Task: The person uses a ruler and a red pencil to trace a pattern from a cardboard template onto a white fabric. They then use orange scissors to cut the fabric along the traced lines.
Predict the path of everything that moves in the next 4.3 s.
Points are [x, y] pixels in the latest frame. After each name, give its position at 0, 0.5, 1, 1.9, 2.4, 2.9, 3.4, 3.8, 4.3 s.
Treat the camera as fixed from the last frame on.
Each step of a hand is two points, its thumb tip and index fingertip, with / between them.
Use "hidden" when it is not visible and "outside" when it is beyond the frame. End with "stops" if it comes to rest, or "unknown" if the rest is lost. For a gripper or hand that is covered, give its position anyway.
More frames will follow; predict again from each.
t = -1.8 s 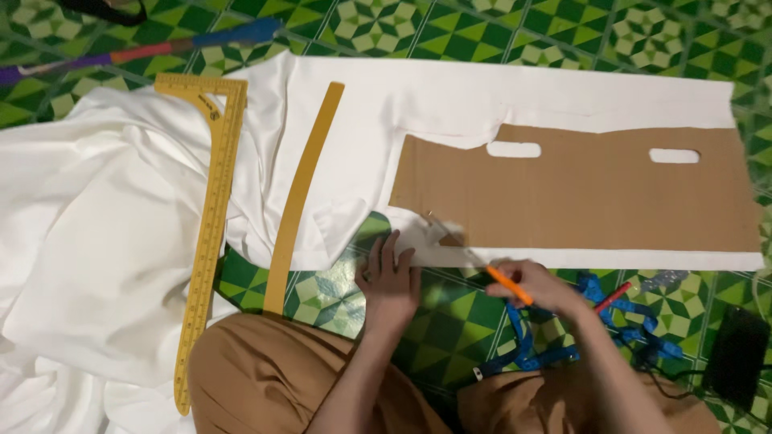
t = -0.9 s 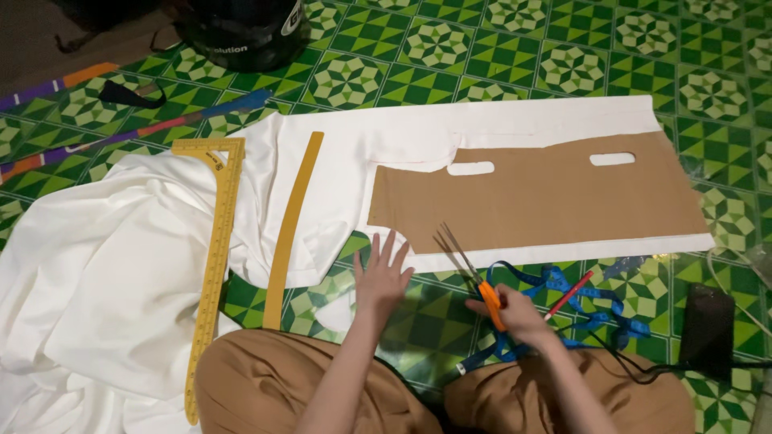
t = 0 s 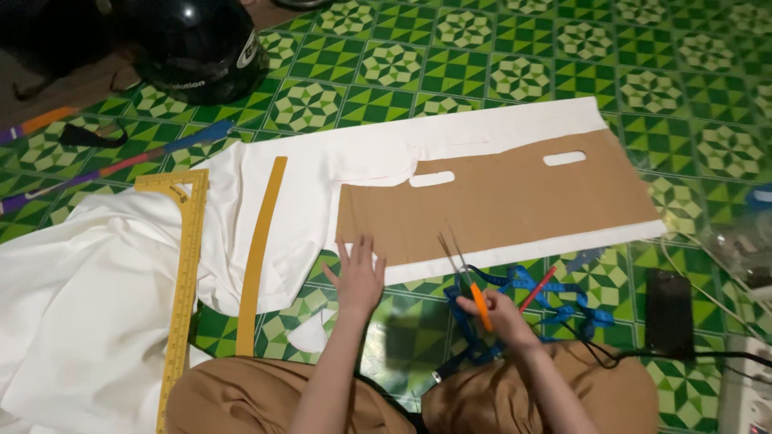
orange-handled scissors: [472, 285] [642, 279] [595, 272] [574, 211] [736, 226] [768, 187] outside outside [743, 81]
left hand: [382, 261]/[368, 238] [374, 271]/[373, 246] [313, 223]/[319, 201] [330, 157]/[338, 158] [392, 93]/[401, 97] [467, 87]/[480, 84] [420, 14]/[430, 9] outside [529, 85]/[533, 87]
right hand: [480, 293]/[484, 307] [655, 262]/[624, 276] [607, 254]/[570, 274] [564, 216]/[554, 235] [721, 234]/[711, 262] [755, 193]/[756, 228] outside outside [737, 90]/outside

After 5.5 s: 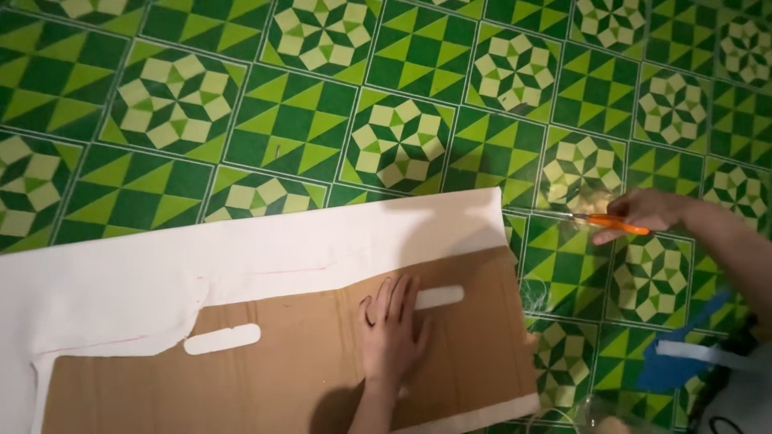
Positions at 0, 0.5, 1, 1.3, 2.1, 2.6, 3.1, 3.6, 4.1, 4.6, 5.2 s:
orange-handled scissors: [591, 219] [577, 222] [569, 219] [572, 217] [565, 211] [560, 214] [554, 219] [544, 221] [526, 222] [522, 225] [511, 223]
left hand: [427, 316]/[411, 280] [429, 323]/[414, 288] [430, 324]/[416, 289] [432, 323]/[417, 288] [430, 324]/[415, 290] [430, 323]/[416, 290] stops
right hand: [595, 243]/[611, 229] [588, 244]/[590, 224] [581, 243]/[581, 226] [586, 241]/[585, 224] [580, 236]/[580, 221] [572, 240]/[577, 225] [568, 241]/[575, 229] [557, 246]/[561, 234] [543, 247]/[549, 236] [540, 248]/[541, 230] [531, 232]/[533, 229]

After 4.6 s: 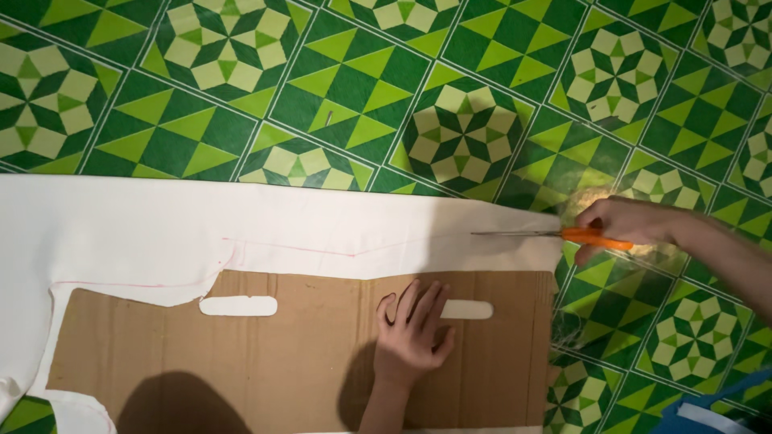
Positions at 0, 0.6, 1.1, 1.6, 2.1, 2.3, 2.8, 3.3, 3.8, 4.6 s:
orange-handled scissors: [562, 235] [550, 230] [531, 237] [526, 239] [514, 234] [506, 235] [501, 230] [486, 232] [472, 237] [460, 237]
right hand: [575, 266]/[580, 244] [570, 246]/[571, 242] [550, 260]/[557, 249] [538, 266]/[557, 254] [528, 265]/[543, 247] [523, 264]/[529, 241] [517, 255]/[534, 241] [504, 264]/[519, 241] [496, 263]/[515, 243] [484, 260]/[498, 243]

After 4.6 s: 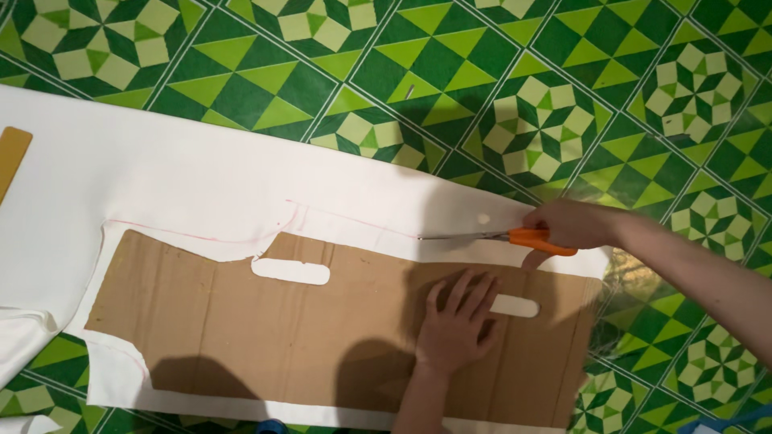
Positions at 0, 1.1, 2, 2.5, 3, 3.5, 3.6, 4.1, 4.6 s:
orange-handled scissors: [507, 236] [489, 233] [476, 240] [473, 245] [469, 247] [460, 249] [458, 249] [450, 246] [444, 243]
right hand: [531, 262]/[544, 248] [514, 250]/[523, 238] [491, 272]/[505, 253] [489, 276]/[489, 253] [485, 273]/[481, 251] [473, 276]/[469, 250] [468, 281]/[466, 250] [463, 281]/[460, 250] [464, 265]/[451, 244]

